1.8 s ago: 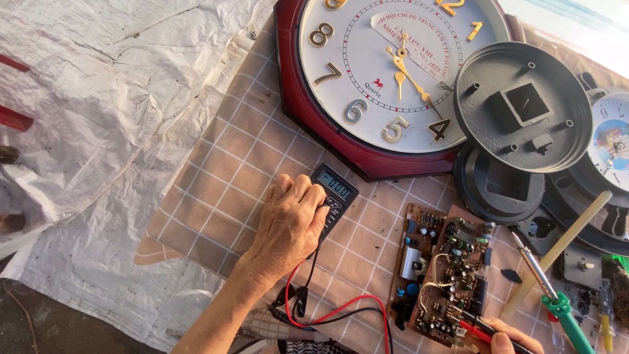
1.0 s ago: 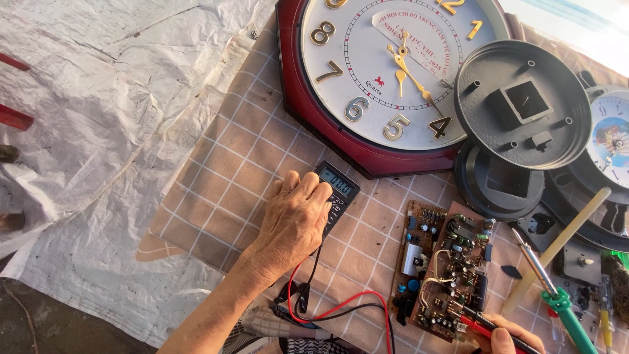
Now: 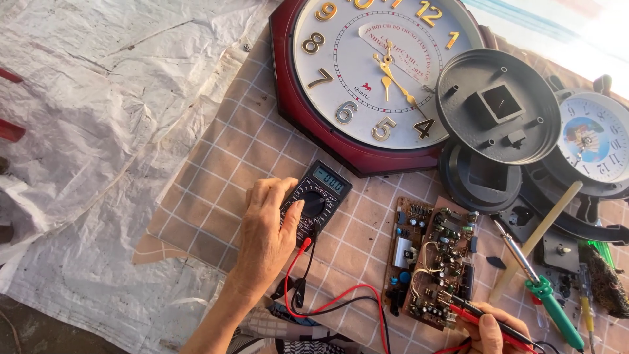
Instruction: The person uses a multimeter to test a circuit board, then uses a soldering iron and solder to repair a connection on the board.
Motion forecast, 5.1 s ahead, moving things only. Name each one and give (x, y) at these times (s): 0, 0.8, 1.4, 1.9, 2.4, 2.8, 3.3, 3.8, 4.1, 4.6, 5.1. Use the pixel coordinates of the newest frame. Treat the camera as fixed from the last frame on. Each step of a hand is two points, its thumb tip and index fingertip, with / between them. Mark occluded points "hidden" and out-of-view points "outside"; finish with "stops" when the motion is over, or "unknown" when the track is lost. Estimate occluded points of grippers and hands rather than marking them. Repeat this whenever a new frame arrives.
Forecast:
black digital multimeter: (313, 202) (318, 204) (346, 214) (342, 209) stops
left hand: (298, 202)/(296, 182) (325, 231)/(313, 174) (340, 227)/(321, 201) (349, 211)/(335, 214) (339, 198)/(333, 216) (335, 200)/(334, 214) (347, 208)/(335, 212) stops

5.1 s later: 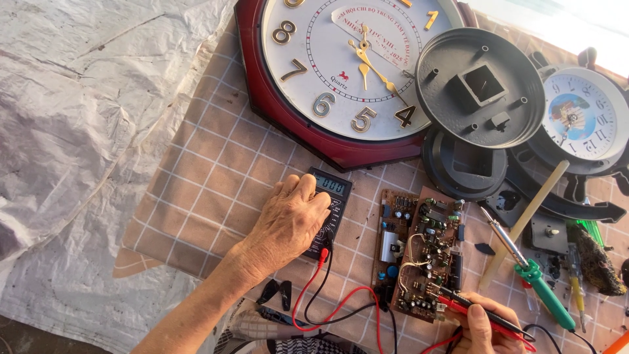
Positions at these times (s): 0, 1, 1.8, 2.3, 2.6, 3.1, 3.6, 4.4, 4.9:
black digital multimeter: (320, 211) (320, 211) (318, 217) (320, 232) (324, 247) stops
left hand: (327, 208)/(314, 215) (327, 214)/(313, 213) (349, 259)/(302, 205) (338, 268)/(302, 226) (318, 280)/(271, 238) (241, 213)/(245, 204) stops

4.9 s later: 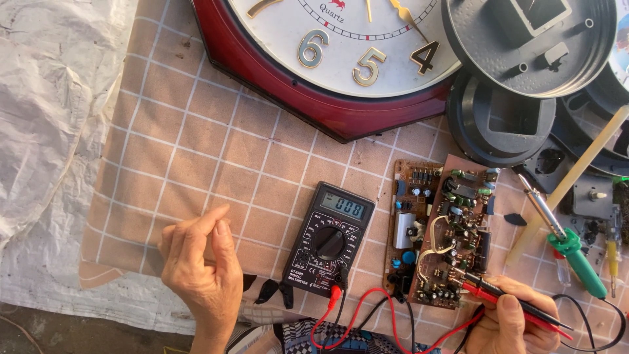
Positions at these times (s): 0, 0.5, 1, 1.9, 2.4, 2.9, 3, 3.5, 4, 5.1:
left hand: (216, 221)/(224, 210) (215, 220)/(223, 210) (216, 220)/(223, 210) (215, 223)/(223, 212) (215, 223)/(223, 212) (222, 220)/(225, 209) (247, 220)/(237, 200) (357, 208)/(329, 154) (265, 185)/(255, 152) (204, 198)/(189, 179)

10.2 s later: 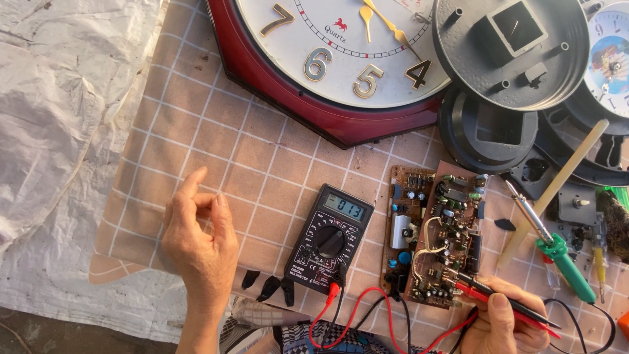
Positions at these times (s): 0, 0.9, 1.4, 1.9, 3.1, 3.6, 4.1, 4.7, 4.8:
left hand: (216, 193)/(203, 174) (215, 194)/(202, 174) (216, 193)/(202, 174) (217, 194)/(202, 173) (217, 194)/(203, 175) (224, 215)/(217, 200) (299, 250)/(289, 252) (345, 235)/(323, 252) (342, 234)/(325, 252)

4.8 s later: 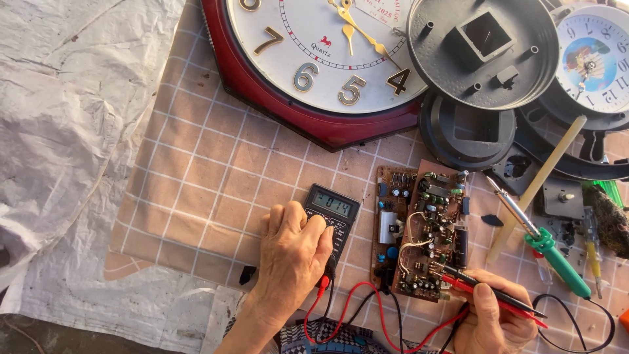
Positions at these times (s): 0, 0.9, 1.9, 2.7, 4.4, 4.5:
black digital multimeter: (320, 234) (303, 227) (233, 156) stops
red and black test probes: (486, 292) (499, 301) outside (312, 188) hidden (251, 166)
left hand: (328, 226)/(312, 242) (312, 215)/(299, 228) outside/(480, 333) (282, 221)/(281, 210) unknown
right hand: (483, 283)/(483, 278) (491, 290)/(487, 286) outside (330, 183)/(306, 207) unknown

